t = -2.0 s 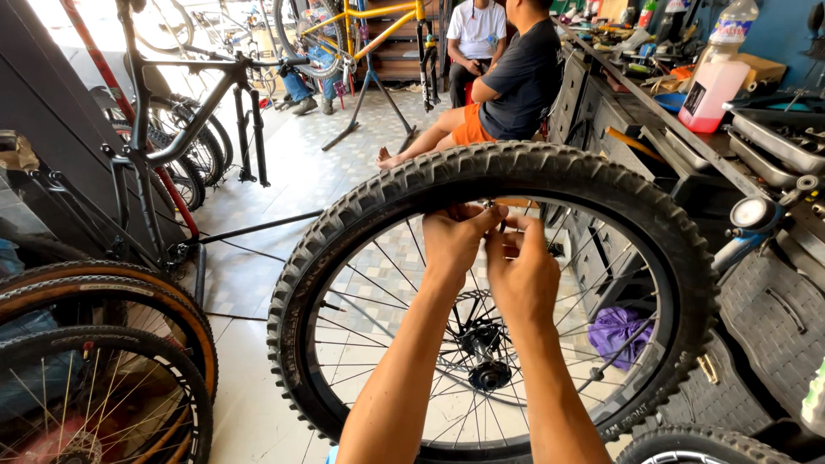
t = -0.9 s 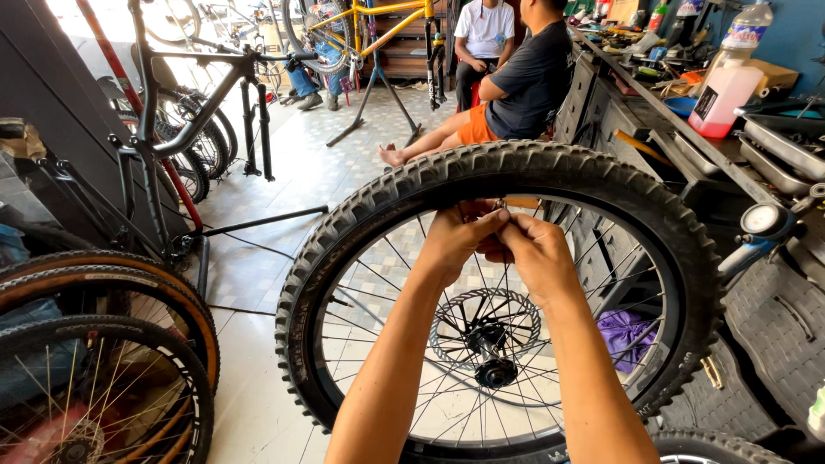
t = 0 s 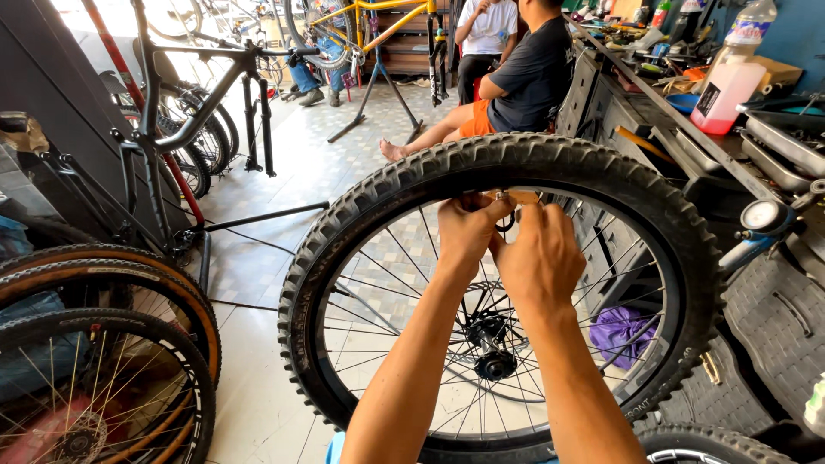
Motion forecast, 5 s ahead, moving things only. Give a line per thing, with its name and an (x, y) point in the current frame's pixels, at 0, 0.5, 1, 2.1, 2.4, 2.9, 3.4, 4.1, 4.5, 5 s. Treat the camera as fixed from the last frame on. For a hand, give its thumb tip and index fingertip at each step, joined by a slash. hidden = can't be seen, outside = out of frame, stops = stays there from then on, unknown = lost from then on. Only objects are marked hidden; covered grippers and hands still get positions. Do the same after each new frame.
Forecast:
right hand: (496, 233)/(522, 214) (497, 219)/(511, 210) (511, 222)/(492, 222) (488, 226)/(517, 205) (501, 222)/(517, 201) (505, 221)/(492, 229) (494, 238)/(522, 229) (507, 213)/(493, 217) (489, 229)/(519, 208) (495, 219)/(507, 218)

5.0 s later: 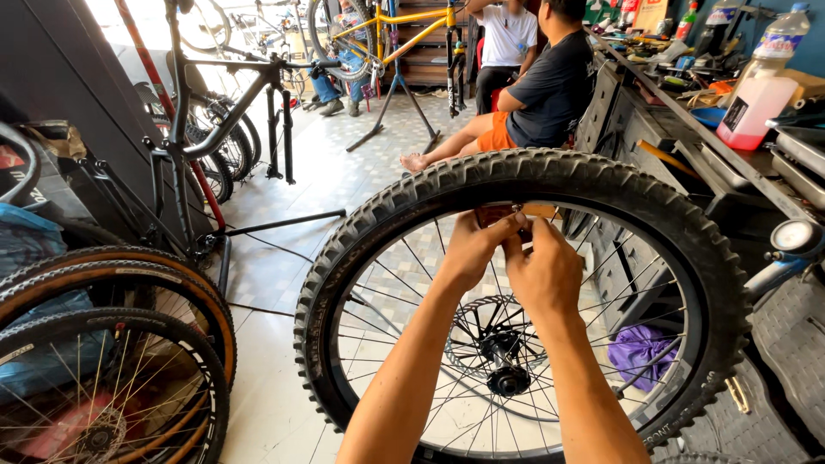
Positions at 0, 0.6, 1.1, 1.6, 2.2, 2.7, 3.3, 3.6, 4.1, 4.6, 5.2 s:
left hand: (518, 220)/(520, 217) (526, 219)/(511, 213) (522, 217)/(512, 220) (521, 220)/(517, 220) (515, 214)/(516, 214) (494, 192)/(505, 203) stops
right hand: (509, 235)/(521, 234) (504, 239)/(534, 230) (510, 239)/(526, 233) (514, 237)/(510, 233) (505, 231)/(517, 235) (491, 240)/(533, 227) (520, 224)/(514, 231) (500, 237)/(531, 228) (517, 224)/(516, 231) (496, 240)/(534, 223) (519, 225)/(518, 235)

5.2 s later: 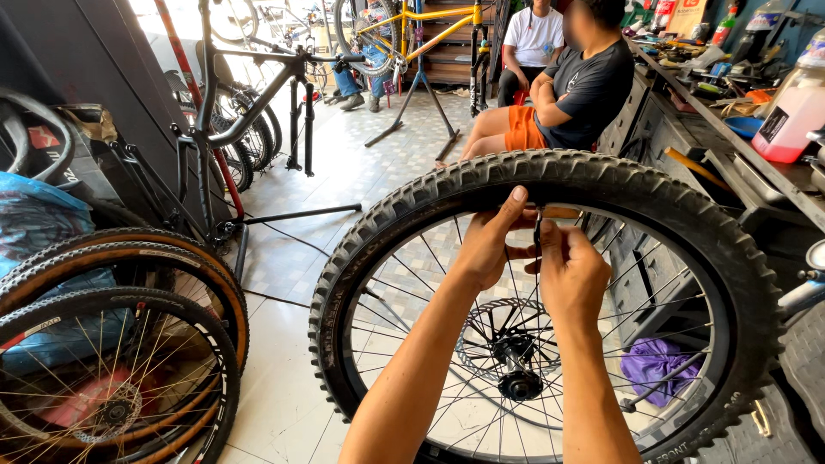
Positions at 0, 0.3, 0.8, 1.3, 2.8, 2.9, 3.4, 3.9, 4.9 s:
small black loop spoke wrench: (538, 229) (538, 227) (536, 228) (537, 225) (527, 227) (526, 226) (531, 222) (529, 226) (522, 224)
left hand: (517, 193)/(536, 202) (516, 191)/(529, 203) (514, 192)/(535, 200) (496, 179)/(525, 204) (489, 178)/(524, 221) (488, 178)/(519, 221) (488, 180)/(517, 223) (490, 181)/(518, 223) (485, 180)/(514, 214)
right hand: (543, 224)/(541, 235) (519, 232)/(551, 225) (545, 228)/(550, 233) (514, 232)/(545, 227) (533, 220)/(526, 233) (531, 220)/(535, 229) (523, 231)/(539, 220) (536, 218)/(538, 220) (522, 235)/(538, 219)

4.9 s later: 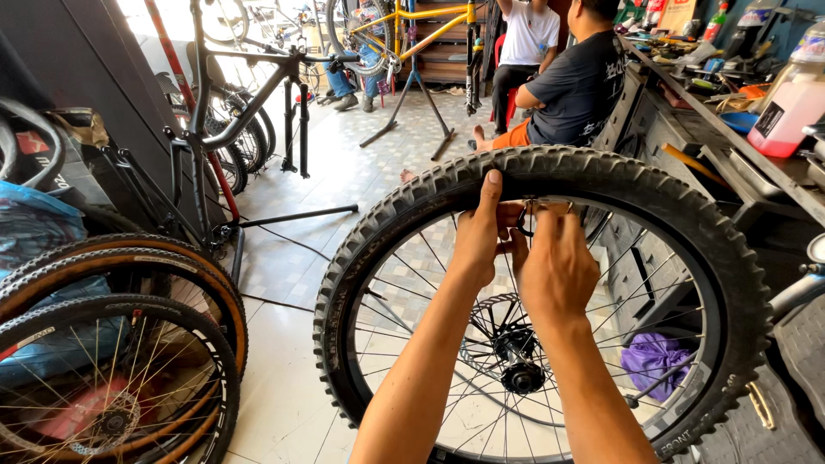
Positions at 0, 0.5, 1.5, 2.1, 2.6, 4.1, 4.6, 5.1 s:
right hand: (528, 233)/(544, 216) (543, 219)/(546, 210) (538, 213)/(547, 209) (520, 225)/(538, 214) (524, 225)/(546, 225) (526, 229)/(539, 233) (541, 221)/(547, 230) (543, 217)/(547, 210)

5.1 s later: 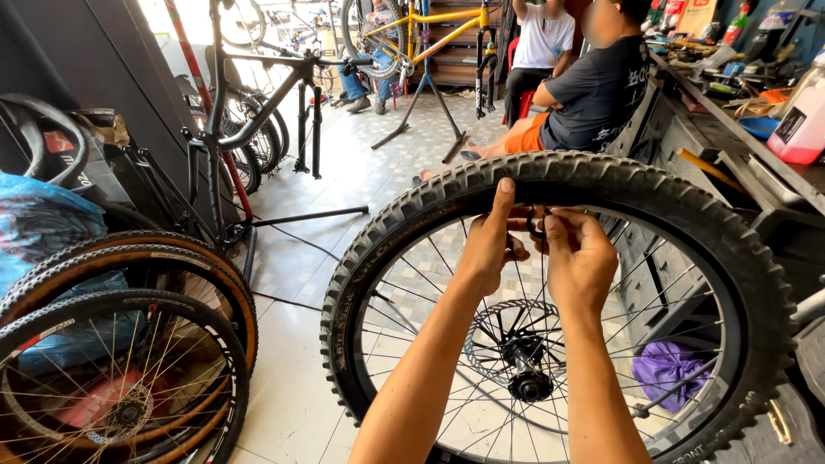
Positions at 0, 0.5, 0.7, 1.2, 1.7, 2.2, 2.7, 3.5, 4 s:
left hand: (502, 185)/(532, 216) (501, 187)/(533, 217) (501, 187)/(533, 219) (505, 190)/(535, 217) (532, 205)/(538, 222) (535, 221)/(540, 222) (535, 214)/(540, 217) (547, 221)/(544, 229) (554, 222)/(542, 227)
right hand: (550, 221)/(554, 215) (543, 241)/(554, 233) (548, 239)/(562, 228) (538, 238)/(552, 232) (552, 226)/(557, 219) (540, 227)/(555, 215) (536, 235)/(550, 226) (548, 233)/(556, 224) (539, 241)/(550, 239)

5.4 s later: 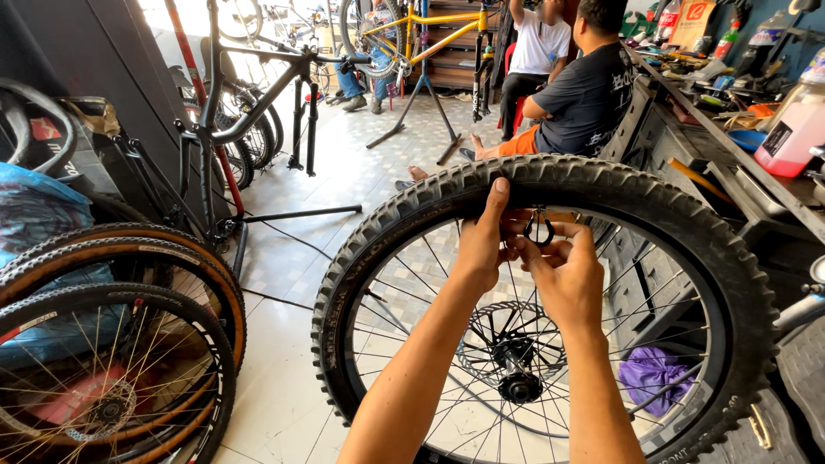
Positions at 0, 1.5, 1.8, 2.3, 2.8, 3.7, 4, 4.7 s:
right hand: (522, 239)/(546, 231) (542, 224)/(544, 234) (533, 230)/(538, 232) (547, 225)/(552, 231) (537, 229)/(531, 237) (516, 232)/(538, 224) (534, 238)/(544, 220) (543, 238)/(554, 224)

